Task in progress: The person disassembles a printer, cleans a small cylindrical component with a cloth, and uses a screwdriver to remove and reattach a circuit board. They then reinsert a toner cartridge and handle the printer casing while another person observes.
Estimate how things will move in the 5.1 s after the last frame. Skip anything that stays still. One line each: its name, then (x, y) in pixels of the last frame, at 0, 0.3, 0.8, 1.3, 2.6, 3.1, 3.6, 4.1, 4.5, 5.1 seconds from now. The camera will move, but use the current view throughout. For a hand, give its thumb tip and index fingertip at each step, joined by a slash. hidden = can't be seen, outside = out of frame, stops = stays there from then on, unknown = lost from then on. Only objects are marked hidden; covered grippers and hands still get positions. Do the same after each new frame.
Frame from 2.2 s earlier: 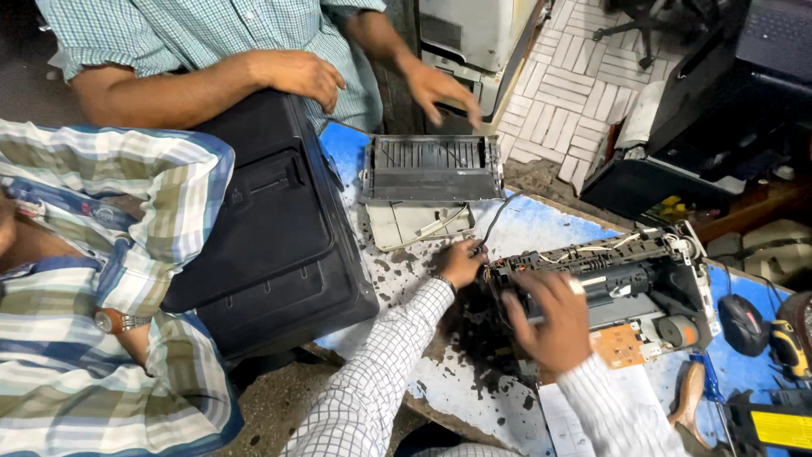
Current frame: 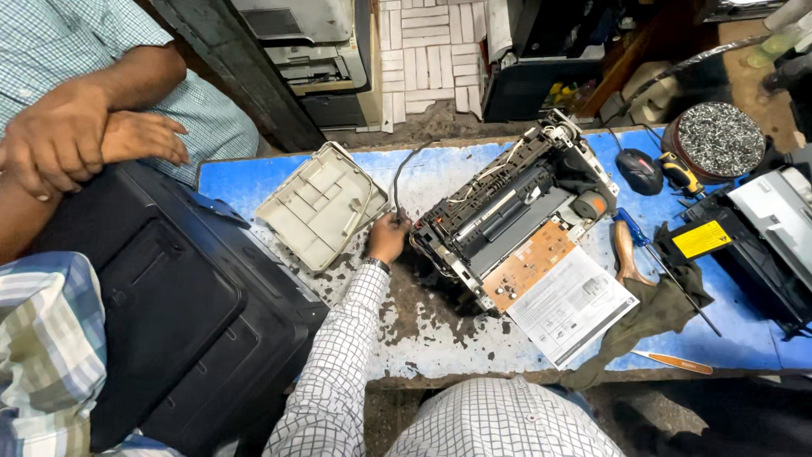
black power cable: (396, 187) (404, 186) (406, 184) (410, 182) (410, 185) (420, 184) (424, 183) (407, 185) stops
left hand: (409, 223)/(405, 217) (412, 221)/(410, 217) (421, 225)/(412, 223) (426, 219)/(420, 230) (421, 223)/(422, 210) (430, 221)/(431, 207) (437, 219)/(429, 220) (483, 322)/(483, 297) (477, 316)/(476, 286) (487, 317)/(480, 292)
right hand: (790, 398)/(802, 387) (739, 385)/(749, 379) (501, 323)/(488, 287) (500, 316)/(497, 286) (496, 319)/(498, 292) (501, 316)/(504, 289) (502, 317)/(502, 287) (562, 318)/(568, 298) (589, 312)/(590, 294) (636, 301)/(633, 284)

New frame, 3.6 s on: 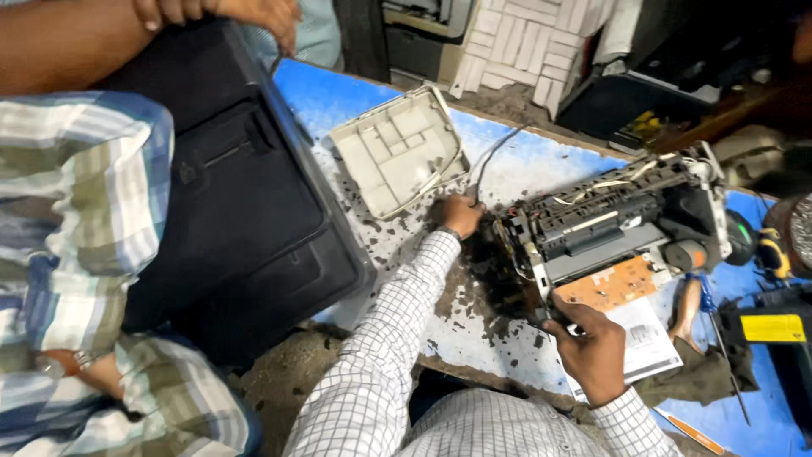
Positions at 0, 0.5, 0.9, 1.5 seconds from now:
left hand: (486, 202)/(477, 201) (522, 320)/(533, 296) (515, 312)/(531, 284) (526, 316)/(528, 290)
right hand: (547, 322)/(557, 293) (601, 339)/(613, 321) (624, 341)/(630, 323) (671, 343)/(672, 326)

